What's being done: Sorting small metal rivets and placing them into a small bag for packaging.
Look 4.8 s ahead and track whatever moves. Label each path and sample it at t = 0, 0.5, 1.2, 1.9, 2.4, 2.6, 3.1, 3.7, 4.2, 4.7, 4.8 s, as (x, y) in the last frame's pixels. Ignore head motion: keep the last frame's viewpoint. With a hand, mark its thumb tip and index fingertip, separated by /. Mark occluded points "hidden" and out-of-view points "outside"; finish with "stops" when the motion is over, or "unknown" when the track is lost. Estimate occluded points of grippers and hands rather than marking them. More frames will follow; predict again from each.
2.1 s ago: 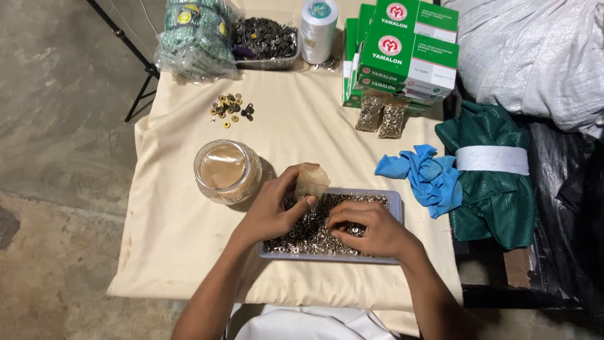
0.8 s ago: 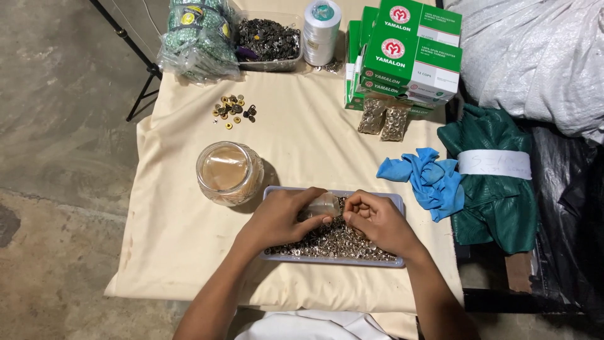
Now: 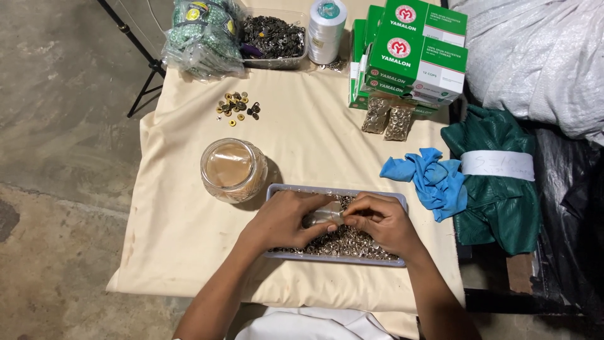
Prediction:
small translucent plastic bag: (324, 215) (325, 221) (327, 201) (323, 193) (321, 204) (323, 205) (328, 212) (327, 222) (326, 199) (323, 193) (322, 195)
left hand: (330, 229)/(332, 207) (334, 235)/(340, 216) (330, 223)/(339, 185) (327, 214)/(327, 184) (330, 224)/(332, 186) (330, 222)/(334, 194) (332, 220)/(341, 200) (332, 233)/(342, 207) (319, 219)/(332, 182) (324, 210)/(330, 183) (321, 211)/(327, 185)
right hand: (348, 218)/(342, 213) (346, 217)/(337, 215) (373, 200)/(359, 198) (353, 203)/(347, 198) (351, 209)/(344, 198) (354, 212)/(348, 206) (367, 208)/(362, 204) (349, 214)/(340, 210) (341, 215)/(332, 216) (330, 247)/(322, 228) (330, 245)/(321, 232)

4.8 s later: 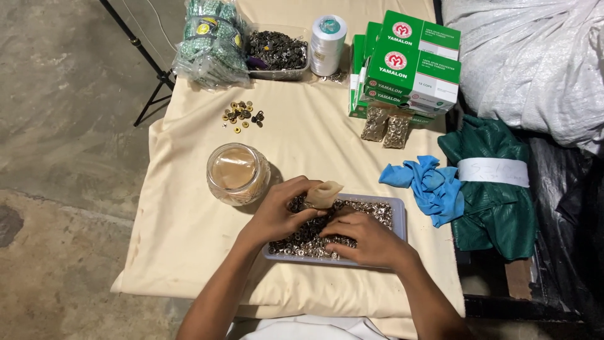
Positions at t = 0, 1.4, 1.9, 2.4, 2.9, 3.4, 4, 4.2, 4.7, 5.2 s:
small translucent plastic bag: (322, 195) (316, 199) (314, 196) (315, 196) (311, 197) (305, 191) (308, 191) stops
left hand: (321, 211)/(327, 185) (326, 212)/(331, 183) (323, 208)/(327, 184) (323, 208)/(327, 186) (324, 208)/(325, 187) (318, 196)/(319, 183) (322, 200)/(322, 185) stops
right hand: (330, 245)/(321, 233) (344, 225)/(333, 217) (359, 212)/(343, 198) (351, 213)/(340, 201) (336, 216)/(332, 209) (296, 249)/(299, 239) (342, 225)/(331, 218) (343, 219)/(329, 212) (351, 203)/(333, 202) (345, 219)/(334, 207)

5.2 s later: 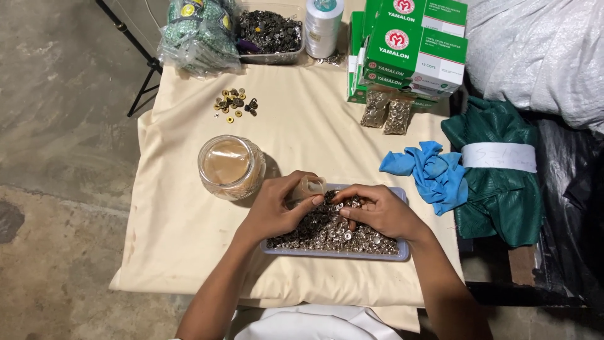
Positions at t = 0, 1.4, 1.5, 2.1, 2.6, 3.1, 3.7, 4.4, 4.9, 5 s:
small translucent plastic bag: (308, 188) (309, 188) (309, 187) (308, 188) (310, 189) (321, 206) (321, 209) (315, 197) stops
left hand: (321, 198)/(321, 179) (321, 200)/(320, 180) (321, 199)/(320, 179) (321, 199)/(321, 180) (322, 200)/(323, 182) (330, 218)/(328, 209) (330, 224)/(329, 209) (325, 209)/(325, 194) (324, 204)/(325, 188) (324, 203)/(325, 188)
right hand: (345, 212)/(333, 200) (364, 201)/(334, 179) (362, 203)/(333, 180) (347, 211)/(337, 197) (344, 223)/(339, 215) (353, 209)/(350, 193) (346, 210)/(342, 196) (354, 204)/(337, 206) (321, 234)/(324, 224) (323, 234)/(323, 225)

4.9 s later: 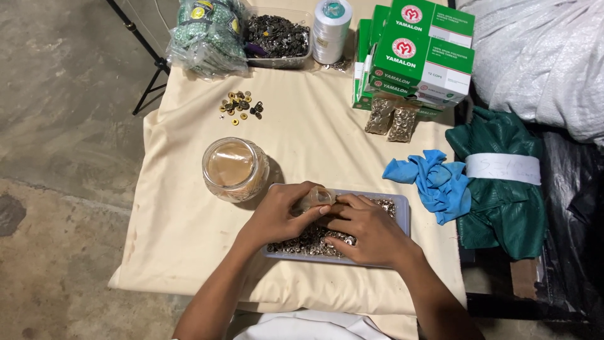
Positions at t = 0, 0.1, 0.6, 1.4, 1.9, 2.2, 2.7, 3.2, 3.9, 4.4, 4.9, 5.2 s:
small translucent plastic bag: (316, 199) (317, 199) (316, 199) (316, 199) (315, 200) (316, 199) (317, 199) (317, 198) (319, 199) (323, 211) (319, 204) (316, 199)
left hand: (326, 210)/(328, 194) (327, 210)/(328, 194) (326, 210)/(327, 194) (326, 210)/(327, 194) (326, 211)/(328, 195) (326, 209)/(328, 195) (326, 211)/(327, 194) (326, 210)/(327, 194) (327, 210)/(328, 193) (329, 224)/(328, 212) (328, 218)/(327, 203) (324, 211)/(321, 199)
right hand: (323, 240)/(325, 230) (324, 240)/(325, 231) (339, 221)/(330, 215) (337, 224)/(342, 219) (343, 217)/(351, 214) (348, 211)/(356, 212) (339, 212)/(341, 209) (341, 210)/(330, 201) (346, 207)/(335, 200) (347, 213)/(338, 205) (353, 202)/(347, 191) (341, 207)/(330, 191)

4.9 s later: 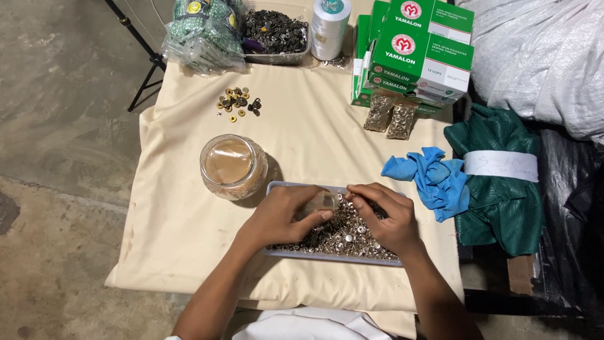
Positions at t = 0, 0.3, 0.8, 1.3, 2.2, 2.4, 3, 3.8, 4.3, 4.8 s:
small translucent plastic bag: (319, 202) (316, 197) (322, 195) (320, 191) (314, 191) (313, 190) (317, 192) stops
left hand: (328, 215)/(327, 201) (324, 209)/(321, 197) (326, 213)/(334, 187) (326, 211)/(329, 184) (314, 200)/(326, 175) (313, 203)/(325, 170) (326, 206)/(331, 171) (323, 201)/(329, 179) (326, 204)/(330, 179) (328, 206)/(329, 180)
right hand: (354, 199)/(347, 189) (341, 204)/(330, 188) (329, 236)/(327, 223) (336, 225)/(327, 218) (346, 211)/(335, 200) (345, 212)/(334, 201) (345, 213)/(339, 205) (351, 205)/(344, 191) (345, 208)/(337, 203) (350, 204)/(337, 197)

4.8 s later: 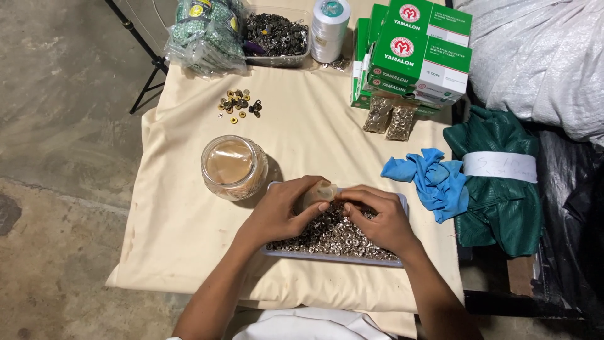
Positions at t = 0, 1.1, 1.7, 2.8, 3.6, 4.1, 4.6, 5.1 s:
right hand: (350, 203)/(336, 196) (342, 214)/(332, 214) (332, 231)/(323, 224) (346, 209)/(332, 204) (344, 212)/(332, 207) (340, 219)/(328, 213) (335, 226)/(328, 220) (343, 209)/(334, 204)

